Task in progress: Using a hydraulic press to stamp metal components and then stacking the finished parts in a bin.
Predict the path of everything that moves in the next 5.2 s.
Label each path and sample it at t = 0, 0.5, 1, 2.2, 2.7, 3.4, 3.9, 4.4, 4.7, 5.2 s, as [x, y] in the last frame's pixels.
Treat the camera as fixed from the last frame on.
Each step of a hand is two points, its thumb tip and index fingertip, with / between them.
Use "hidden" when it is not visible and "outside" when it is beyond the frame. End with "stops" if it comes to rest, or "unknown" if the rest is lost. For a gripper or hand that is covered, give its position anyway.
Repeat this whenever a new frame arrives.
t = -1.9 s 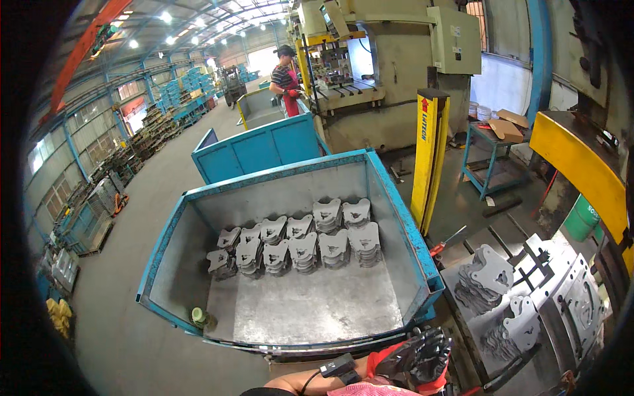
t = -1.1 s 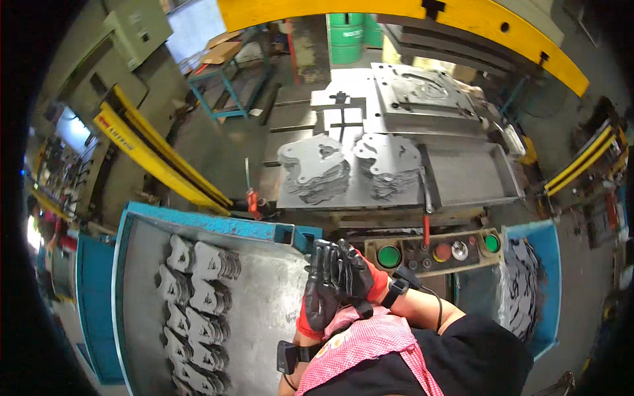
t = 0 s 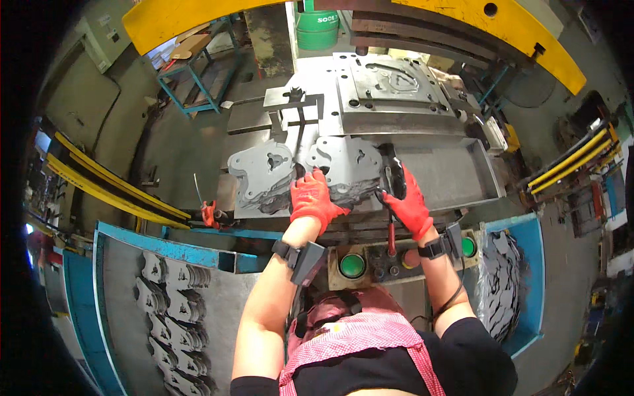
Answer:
stack of stamped metal plates: [345, 160] [345, 163] [350, 162] [362, 165] [366, 175] [369, 184] [368, 215] [280, 337] [244, 368] [239, 369]
left hand: [343, 210]/[316, 173] [350, 205]/[325, 185] [346, 208]/[323, 183] [366, 208]/[362, 199] [368, 207]/[369, 213] [379, 201]/[380, 206] [369, 224]/[362, 206] [296, 344]/[283, 331] [267, 371]/[254, 364] [256, 367]/[231, 364]
right hand: [384, 194]/[399, 164] [364, 173]/[373, 142] [380, 161]/[382, 139] [387, 155]/[376, 150] [385, 152]/[374, 155] [400, 176]/[388, 172] [412, 196]/[402, 192] [309, 318]/[306, 307] [269, 359]/[254, 346] [263, 353]/[240, 348]

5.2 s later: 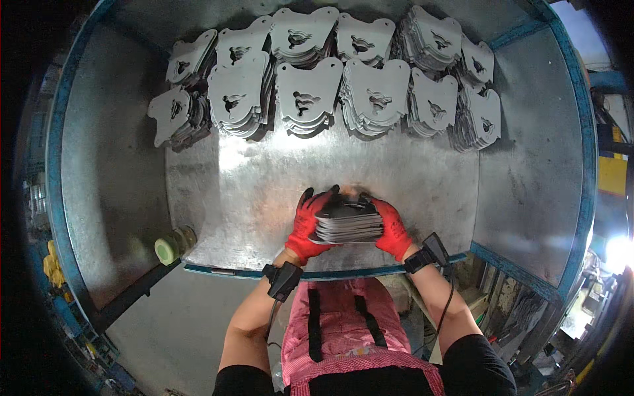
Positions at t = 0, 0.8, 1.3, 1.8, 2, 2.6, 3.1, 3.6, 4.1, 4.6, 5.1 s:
stack of stamped metal plates: [348, 220] [342, 222] [344, 223] [399, 245] [433, 222] [441, 203] [454, 230] [447, 230] [444, 225] [452, 182] [462, 174]
left hand: [346, 236]/[339, 193] [349, 234]/[344, 201] [341, 228]/[343, 204] [397, 237]/[396, 212] [436, 206]/[430, 184] [446, 169]/[442, 142] [438, 175]/[439, 163] [302, 306]/[299, 287] [323, 276]/[320, 277] [437, 184]/[415, 169] [433, 187]/[416, 173]
right hand: [365, 236]/[367, 199] [354, 250]/[349, 214] [358, 241]/[353, 209] [396, 262]/[391, 245] [435, 228]/[429, 218] [440, 218]/[434, 209] [448, 242]/[444, 234] [446, 243]/[441, 235] [449, 230]/[442, 223] [459, 185]/[450, 180] [469, 194]/[485, 183]

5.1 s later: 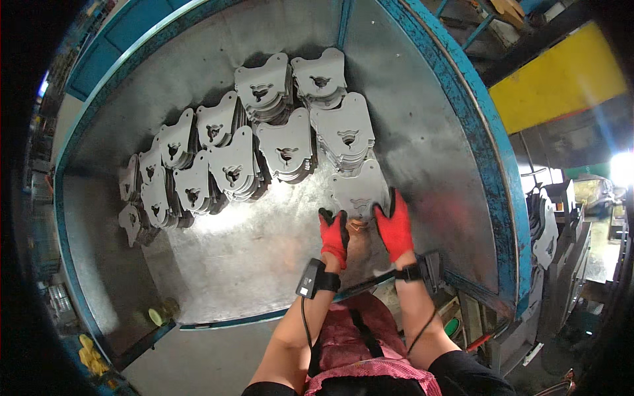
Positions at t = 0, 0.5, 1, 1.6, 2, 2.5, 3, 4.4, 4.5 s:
left hand: [344, 213]/[328, 204] [348, 204]/[335, 193] [325, 228]/[306, 211] [299, 282]/[305, 284] [344, 306]/[348, 300] [470, 331]/[485, 298] [497, 286]/[498, 280] [493, 308]/[496, 303] [492, 310]/[497, 303]
right hand: [373, 209]/[394, 189] [365, 208]/[388, 180] [367, 242]/[392, 219] [365, 299]/[382, 277] [425, 327]/[440, 313] [506, 337]/[518, 329] [523, 291]/[535, 281] [523, 295]/[528, 285] [522, 295]/[528, 285]

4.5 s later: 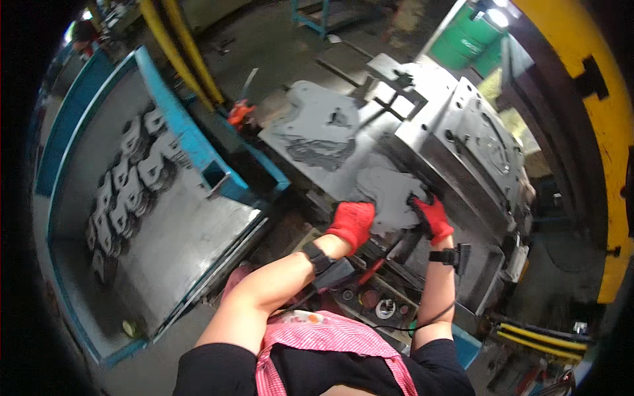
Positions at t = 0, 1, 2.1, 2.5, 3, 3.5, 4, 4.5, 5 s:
stack of stamped metal plates: [390, 196] [398, 201] [212, 253] [184, 250] [189, 252] [187, 241] [176, 205] [175, 203] [173, 199]
left hand: [366, 228]/[366, 218] [405, 208]/[397, 203] [224, 271]/[218, 251] [200, 264]/[189, 241] [203, 265]/[194, 245] [191, 241]/[196, 234] [182, 213]/[172, 193] [180, 220]/[176, 220] [185, 207]/[180, 211]
right hand: [412, 199]/[422, 186] [423, 199]/[422, 187] [235, 265]/[241, 243] [209, 256]/[205, 235] [218, 261]/[211, 235] [205, 244]/[212, 229] [198, 213]/[201, 209] [196, 210]/[199, 208] [186, 219]/[189, 208]

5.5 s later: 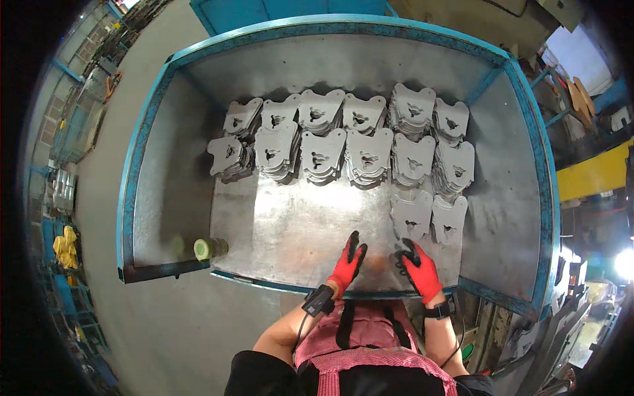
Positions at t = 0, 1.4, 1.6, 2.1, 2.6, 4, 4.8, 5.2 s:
left hand: [362, 250]/[356, 234] [371, 249]/[401, 227] [369, 234]/[405, 229] [381, 257]/[397, 238] [356, 239]/[393, 234] [479, 345]/[481, 337] [500, 336]/[515, 320] [499, 331]/[509, 320]
right hand: [403, 257]/[409, 241] [380, 300]/[375, 294] [379, 302]/[374, 297] [377, 305]/[373, 303] [371, 302]/[370, 297] [506, 361]/[513, 359] [516, 340]/[529, 330] [523, 340]/[527, 337]

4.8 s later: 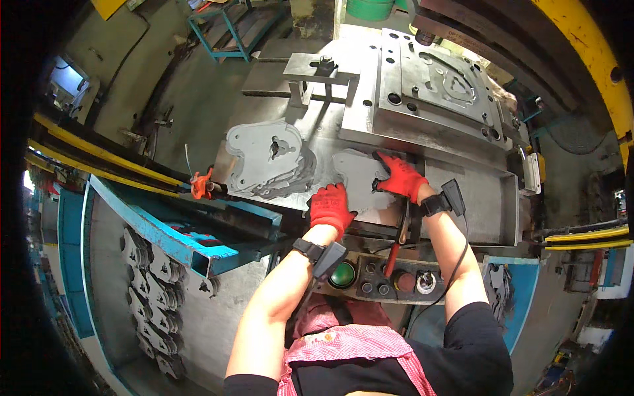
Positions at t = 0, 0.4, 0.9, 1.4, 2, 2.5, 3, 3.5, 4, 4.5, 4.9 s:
stack of stamped metal plates: [203, 284] [203, 284] [203, 284] [203, 284] [203, 284] [203, 284] [203, 284] [203, 284] [203, 284] [207, 274] [203, 270]
stack of stamped metal plates: [361, 178] [358, 180] [373, 171] [381, 175] [376, 213] [289, 303] [244, 331] [202, 306] [199, 302] [194, 308] [194, 308]
left hand: [353, 215]/[337, 190] [348, 213]/[339, 195] [383, 209]/[377, 202] [387, 189]/[370, 198] [379, 241]/[367, 231] [299, 322]/[290, 312] [243, 343]/[245, 333] [189, 313]/[177, 307] [205, 317]/[206, 313] [216, 290]/[221, 286] [216, 286]/[212, 282]
right hand: [377, 187]/[379, 154] [383, 173]/[395, 153] [398, 164]/[402, 149] [396, 168]/[396, 149] [396, 210]/[394, 190] [304, 296]/[300, 289] [253, 328]/[252, 322] [218, 305]/[218, 302] [215, 316]/[220, 317] [222, 272]/[226, 276] [217, 272]/[223, 271]

